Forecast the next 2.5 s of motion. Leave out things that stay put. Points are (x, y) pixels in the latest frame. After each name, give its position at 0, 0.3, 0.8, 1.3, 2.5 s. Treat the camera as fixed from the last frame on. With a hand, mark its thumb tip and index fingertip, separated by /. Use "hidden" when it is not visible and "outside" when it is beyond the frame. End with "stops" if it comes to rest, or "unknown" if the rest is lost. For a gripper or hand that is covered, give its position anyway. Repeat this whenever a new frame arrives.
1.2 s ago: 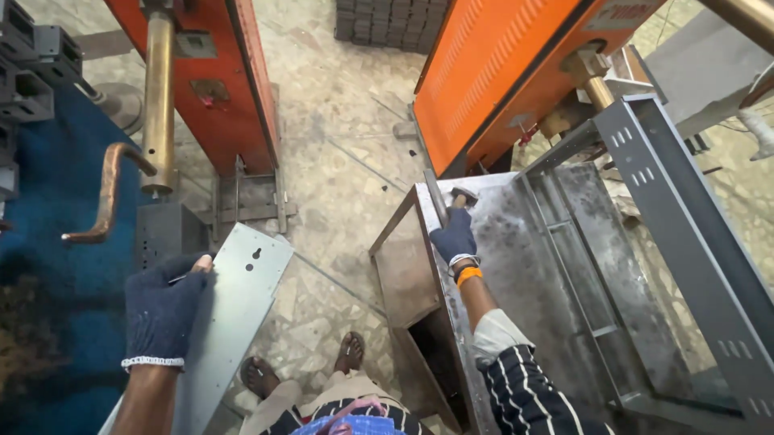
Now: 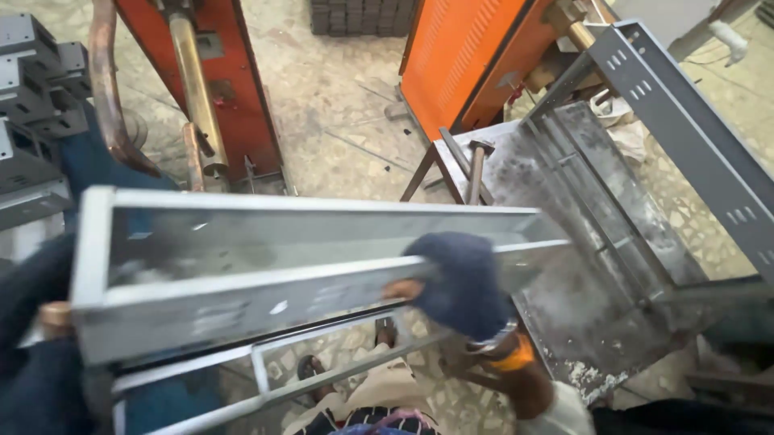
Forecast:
grey sheet-metal frame: (308, 284) (493, 219) (653, 163) (655, 156) (581, 204)
right hand: (384, 294)/(411, 257) (508, 200)/(554, 176) (613, 107)/(647, 114) (603, 123)/(625, 119) (233, 278)/(233, 274)

